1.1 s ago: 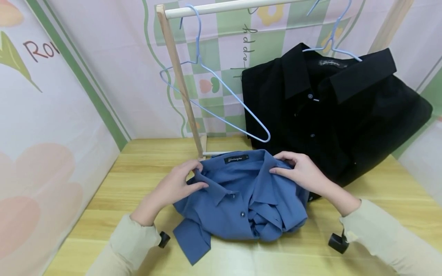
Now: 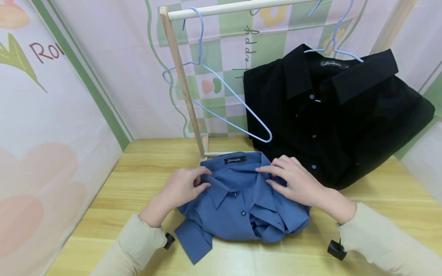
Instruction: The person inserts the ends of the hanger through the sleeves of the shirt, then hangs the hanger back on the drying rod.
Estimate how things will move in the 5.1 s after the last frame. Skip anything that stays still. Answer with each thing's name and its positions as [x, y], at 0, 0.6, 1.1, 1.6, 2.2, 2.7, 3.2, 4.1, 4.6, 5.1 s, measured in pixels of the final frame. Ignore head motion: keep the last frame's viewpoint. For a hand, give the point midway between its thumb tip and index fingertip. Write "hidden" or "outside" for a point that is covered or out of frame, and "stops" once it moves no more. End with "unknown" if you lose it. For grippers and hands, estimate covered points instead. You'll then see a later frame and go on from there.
blue collared shirt: [242, 201] [240, 201] [241, 198] [242, 197] [242, 191] [243, 191] [240, 194] [240, 193] [240, 188] [243, 188]
left hand: [220, 181] [216, 178] [218, 179] [212, 176] [201, 166] [196, 171] [196, 168] [195, 170] [193, 161] [197, 172]
right hand: [272, 177] [272, 184] [282, 178] [287, 177] [298, 163] [305, 159] [289, 171] [293, 179] [296, 163] [303, 161]

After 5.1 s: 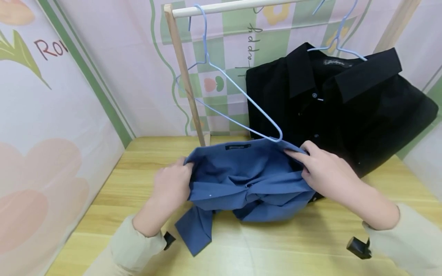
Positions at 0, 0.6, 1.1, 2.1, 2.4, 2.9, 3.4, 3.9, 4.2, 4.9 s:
blue collared shirt: [245, 186] [246, 186] [244, 192] [246, 194] [246, 192] [240, 192] [241, 196] [243, 196] [245, 196] [247, 192]
left hand: [199, 170] [197, 167] [202, 176] [201, 186] [193, 179] [184, 171] [193, 182] [207, 174] [211, 183] [202, 173]
right hand: [305, 159] [305, 164] [299, 168] [293, 169] [299, 164] [296, 165] [290, 169] [289, 165] [289, 164] [307, 163]

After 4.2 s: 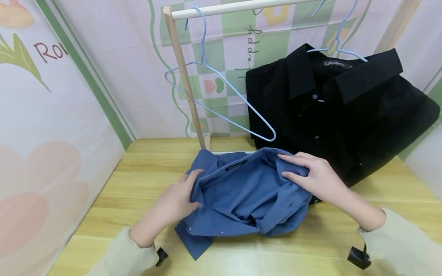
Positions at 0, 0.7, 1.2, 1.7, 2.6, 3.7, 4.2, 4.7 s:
left hand: [211, 185] [203, 174] [215, 180] [215, 178] [200, 170] [201, 176] stops
right hand: [290, 165] [308, 164] [301, 166] [301, 166] [292, 171] [293, 126] [281, 106] [264, 103]

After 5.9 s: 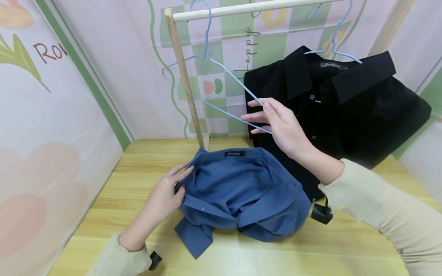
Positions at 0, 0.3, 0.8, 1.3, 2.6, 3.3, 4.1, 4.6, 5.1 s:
light blue wire hanger: [208, 58] [213, 52] [223, 50] [248, 56] [292, 89] [285, 124] [263, 141] [250, 148] [242, 150]
left hand: [198, 176] [198, 176] [199, 177] [199, 175] [198, 171] [195, 171] [200, 174] [209, 176] [219, 175]
right hand: [264, 104] [272, 100] [286, 99] [313, 105] [373, 135] [369, 154] [350, 166] [336, 171] [322, 173]

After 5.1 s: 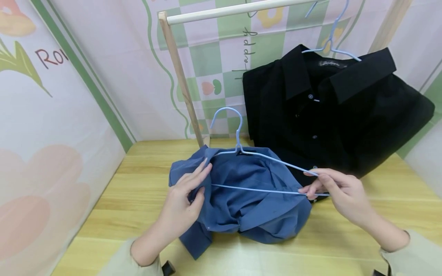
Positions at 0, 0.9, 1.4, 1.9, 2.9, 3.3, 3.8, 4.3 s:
light blue wire hanger: [239, 151] [233, 151] [230, 156] [224, 161] [218, 162] [216, 163] [214, 162] [209, 162]
left hand: [216, 177] [228, 176] [223, 163] [234, 161] [231, 162] [229, 162] [227, 162] [222, 164]
right hand: [321, 174] [313, 175] [311, 177] [306, 180] [310, 175] [305, 196] [312, 194] [325, 189]

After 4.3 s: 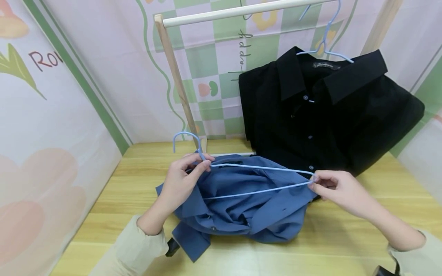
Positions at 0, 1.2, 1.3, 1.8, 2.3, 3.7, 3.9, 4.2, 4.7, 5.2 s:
blue collared shirt: [236, 201] [241, 199] [241, 199] [242, 199] [242, 196] [238, 199] [237, 198] [237, 193] stops
light blue wire hanger: [207, 163] [209, 164] [209, 164] [213, 166] [210, 165] [222, 166] [223, 166] [218, 161] [211, 154] [212, 155]
left hand: [219, 165] [224, 164] [223, 164] [225, 167] [225, 166] [236, 167] [237, 166] [232, 162] [226, 155] [226, 156]
right hand: [321, 188] [341, 176] [342, 176] [341, 176] [347, 167] [317, 200] [314, 196] [307, 193] [263, 216] [259, 218]

